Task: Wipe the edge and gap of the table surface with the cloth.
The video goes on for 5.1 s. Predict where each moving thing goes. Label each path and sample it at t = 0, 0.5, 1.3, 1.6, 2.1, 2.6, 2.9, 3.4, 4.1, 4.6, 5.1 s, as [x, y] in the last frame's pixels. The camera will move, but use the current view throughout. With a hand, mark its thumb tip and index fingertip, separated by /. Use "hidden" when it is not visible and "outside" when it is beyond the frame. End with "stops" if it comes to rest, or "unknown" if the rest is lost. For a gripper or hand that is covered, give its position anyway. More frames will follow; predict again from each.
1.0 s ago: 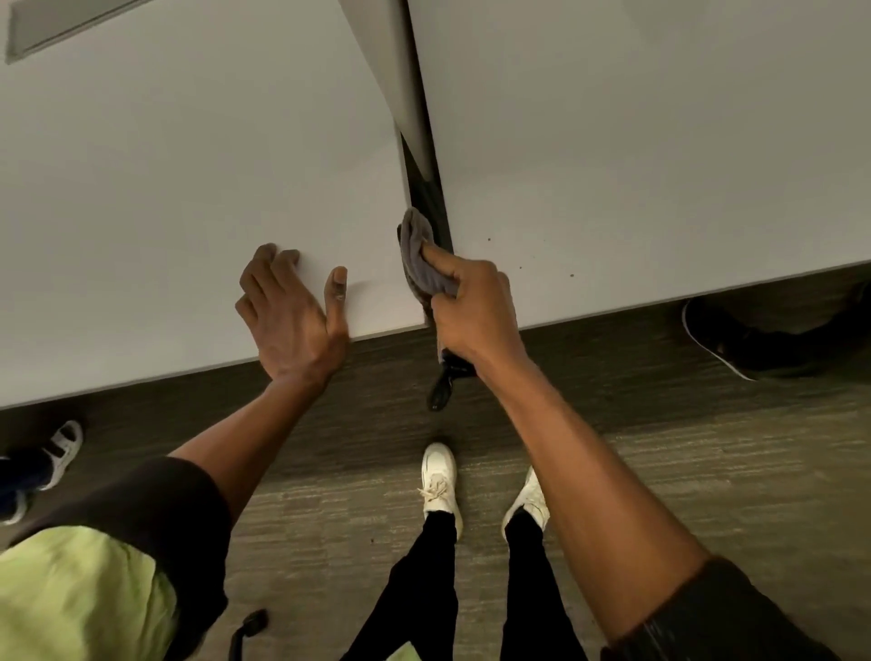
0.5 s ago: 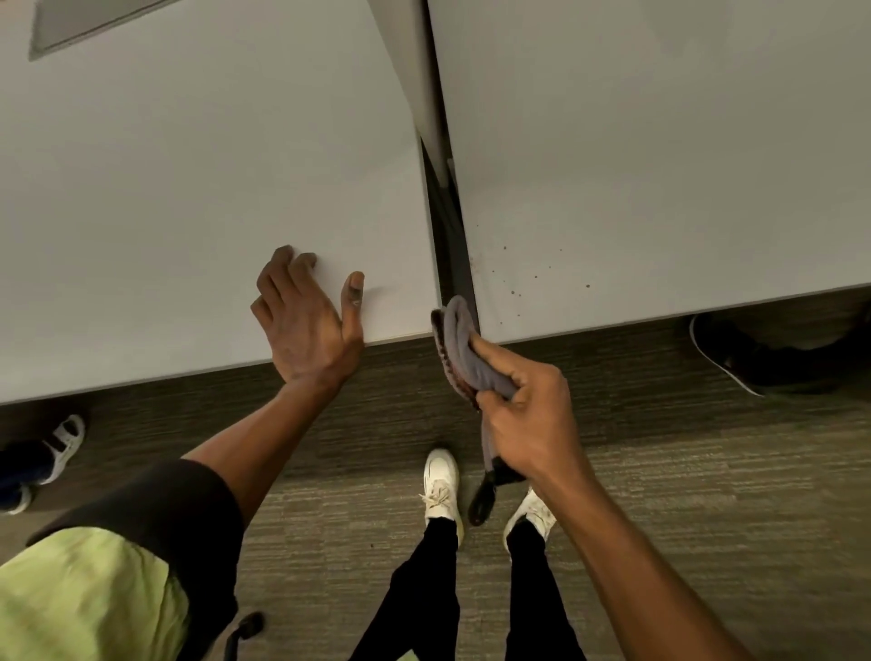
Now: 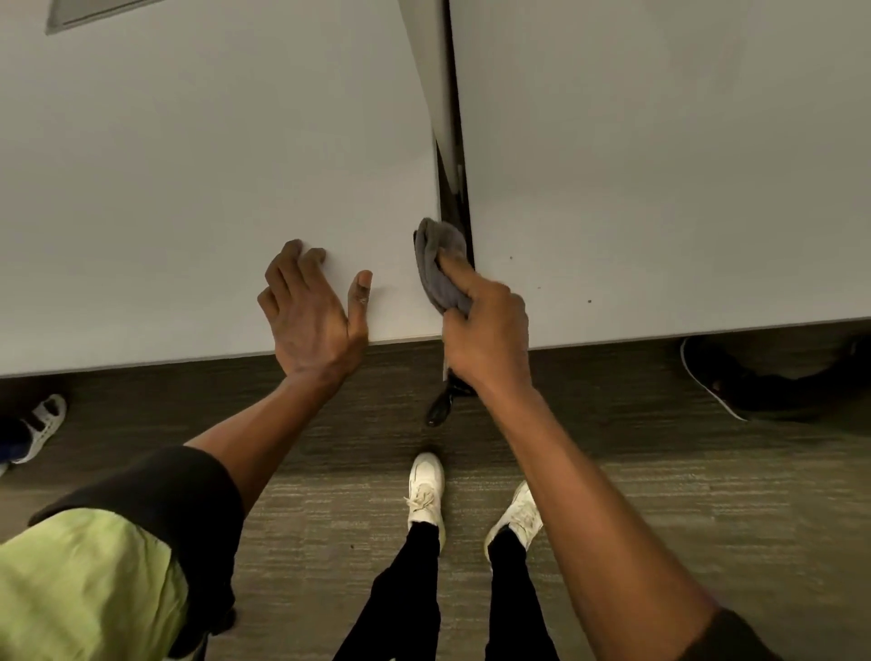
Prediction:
grey cloth: [441, 273] [456, 241] [490, 286] [445, 243] [432, 329] [279, 353] [314, 342] [263, 330] [256, 319] [227, 392] [192, 348]
left hand: [363, 273]/[322, 262] [364, 273]/[324, 261] [340, 266]/[320, 264] [301, 272]/[276, 246] [216, 317]/[178, 272] [182, 333]/[172, 276] [184, 338]/[173, 275] [188, 347]/[172, 274] [196, 390]/[161, 275] [203, 398]/[164, 272] [77, 240]/[182, 293]
right hand: [452, 304]/[447, 242] [473, 263]/[459, 215] [495, 316]/[496, 258] [470, 274]/[450, 216] [410, 370]/[415, 299] [236, 388]/[242, 332] [295, 380]/[287, 312] [230, 352]/[234, 301] [232, 348]/[215, 292] [238, 384]/[215, 330] [236, 349]/[160, 272]

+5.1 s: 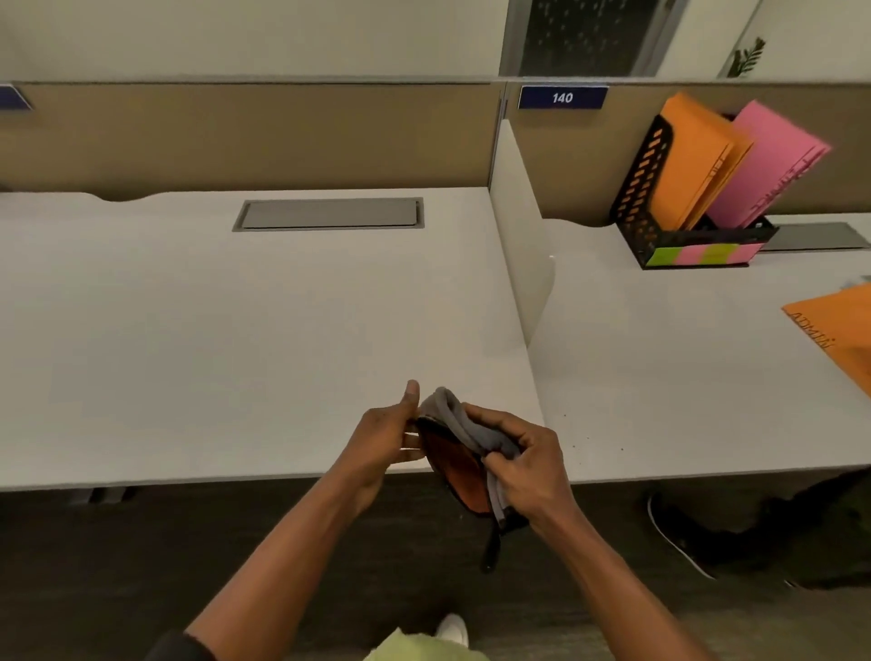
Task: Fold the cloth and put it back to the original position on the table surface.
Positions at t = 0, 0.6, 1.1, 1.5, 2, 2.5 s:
grey cloth: [465, 450] [423, 408] [303, 334] [173, 286] [172, 253] [207, 261]
left hand: [418, 381]/[443, 417] [390, 392]/[390, 380] [239, 310]/[239, 298] [105, 262]/[119, 254] [114, 234]/[126, 229] [193, 273]/[184, 246]
right hand: [485, 453]/[470, 403] [417, 399]/[421, 374] [348, 300]/[352, 294] [228, 274]/[230, 266] [219, 238]/[220, 229] [225, 267]/[224, 239]

